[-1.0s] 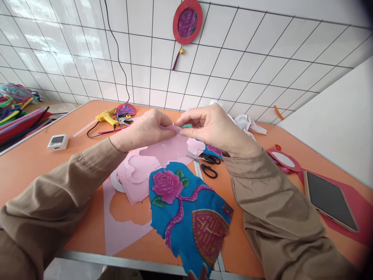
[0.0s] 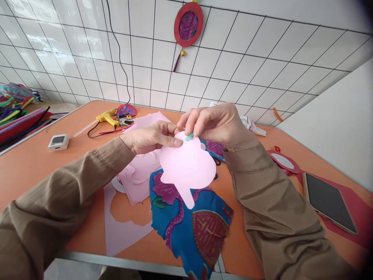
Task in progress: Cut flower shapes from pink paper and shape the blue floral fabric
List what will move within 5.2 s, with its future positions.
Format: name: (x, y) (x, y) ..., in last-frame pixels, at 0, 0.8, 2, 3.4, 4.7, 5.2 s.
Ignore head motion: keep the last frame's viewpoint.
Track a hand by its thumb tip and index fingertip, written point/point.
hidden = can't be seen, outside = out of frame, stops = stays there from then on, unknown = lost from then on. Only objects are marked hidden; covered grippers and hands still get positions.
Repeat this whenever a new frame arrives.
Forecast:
pink paper flower cutout: (187, 166) (173, 157) (172, 177) (171, 169) (177, 160) (177, 158)
small teal clip: (190, 136) (188, 124) hidden (180, 132) stops
left hand: (186, 146)/(183, 143) (181, 145)/(161, 141) (178, 166)/(169, 161) (178, 157)/(167, 156) (184, 144)/(171, 148) (184, 142)/(173, 147)
right hand: (188, 140)/(197, 139) (185, 124)/(187, 121) (175, 151)/(172, 155) (177, 135)/(179, 129) (176, 134)/(173, 122) (175, 132)/(172, 123)

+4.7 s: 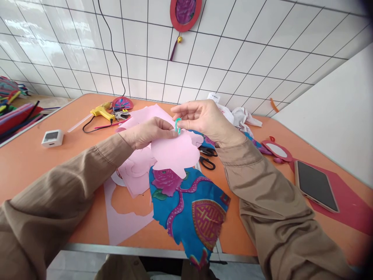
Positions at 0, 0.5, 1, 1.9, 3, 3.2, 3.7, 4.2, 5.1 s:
pink paper flower cutout: (175, 152) (175, 151) (173, 152) (152, 119) (132, 144) stops
small teal clip: (178, 125) (178, 124) (179, 124) (182, 132) (182, 150) stops
blue floral fabric piece: (189, 208) (189, 208) (189, 208) (189, 208) (189, 208) (189, 208) (183, 183) (171, 142) (168, 136)
left hand: (182, 136)/(170, 141) (183, 134)/(172, 140) (180, 134)/(173, 138) (156, 101)/(142, 112) (150, 139)/(147, 143) (161, 162)/(155, 163) (173, 156)/(163, 156) (161, 120)/(162, 121) (162, 116)/(163, 119)
right hand: (174, 126)/(171, 114) (174, 124)/(170, 115) (171, 124)/(168, 118) (179, 129)/(177, 128) (178, 142)/(173, 143) (180, 157)/(173, 155) (177, 144)/(179, 144) (180, 116)/(180, 112) (180, 114)/(179, 111)

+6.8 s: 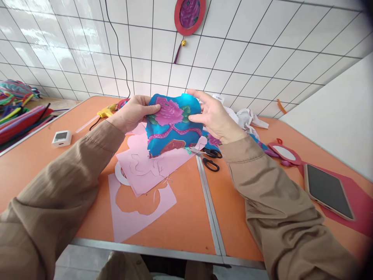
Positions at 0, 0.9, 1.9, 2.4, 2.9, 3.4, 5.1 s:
blue floral fabric piece: (173, 124) (165, 126) (163, 127) (178, 128) (178, 131) (180, 139) (193, 141)
left hand: (162, 107)/(163, 110) (162, 106)/(159, 110) (170, 116)/(167, 116) (169, 110)/(167, 113) (184, 111)/(179, 115) (196, 122)/(187, 121) (201, 136)/(195, 131)

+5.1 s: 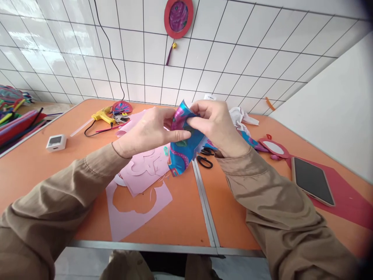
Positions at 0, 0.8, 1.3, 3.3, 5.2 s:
blue floral fabric piece: (185, 140) (180, 140) (175, 132) (176, 144) (174, 127)
left hand: (192, 135)/(186, 130) (185, 131)/(180, 130) (177, 124)/(172, 124) (176, 140)/(170, 139) (175, 112)/(166, 121)

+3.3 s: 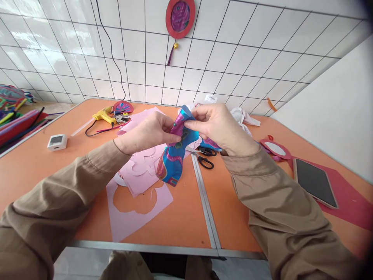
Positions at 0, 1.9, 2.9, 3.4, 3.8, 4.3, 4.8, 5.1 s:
blue floral fabric piece: (177, 145) (175, 127) hidden (186, 128) (184, 146) (177, 141) (156, 116) (155, 110)
left hand: (177, 140)/(171, 139) (176, 112)/(168, 122) (161, 80)/(187, 91) (150, 73)/(174, 122) unknown

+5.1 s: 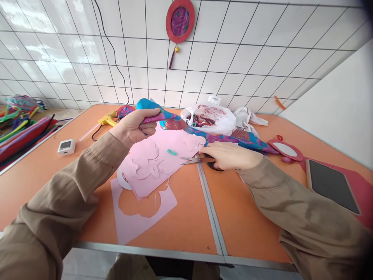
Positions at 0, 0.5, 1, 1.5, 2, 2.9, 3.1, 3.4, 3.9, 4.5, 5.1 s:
blue floral fabric piece: (157, 114) (155, 107) (155, 107) (162, 113) (163, 116) (163, 117) (163, 117) (163, 117) (149, 102) (148, 102) (168, 125)
black-handled scissors: (199, 160) hidden hidden hidden hidden (186, 149) (187, 149) hidden hidden (176, 189) (179, 198)
left hand: (159, 110)/(148, 113) (157, 103)/(146, 109) (159, 104)/(150, 111) (165, 111)/(154, 118) (170, 115)/(159, 122) (169, 116)/(158, 123) (169, 115)/(159, 123) (169, 115)/(159, 121) (155, 101)/(143, 107) (153, 99)/(140, 102) (180, 127)/(166, 126)
right hand: (217, 162)/(201, 158) (220, 165)/(204, 149) (196, 152)/(185, 154) (193, 150)/(184, 153) (192, 149)/(184, 151) (188, 150)/(185, 152) (187, 150)/(185, 152) (190, 150)/(184, 153) (189, 163)/(178, 157) (184, 196)/(182, 189) (192, 203)/(193, 197)

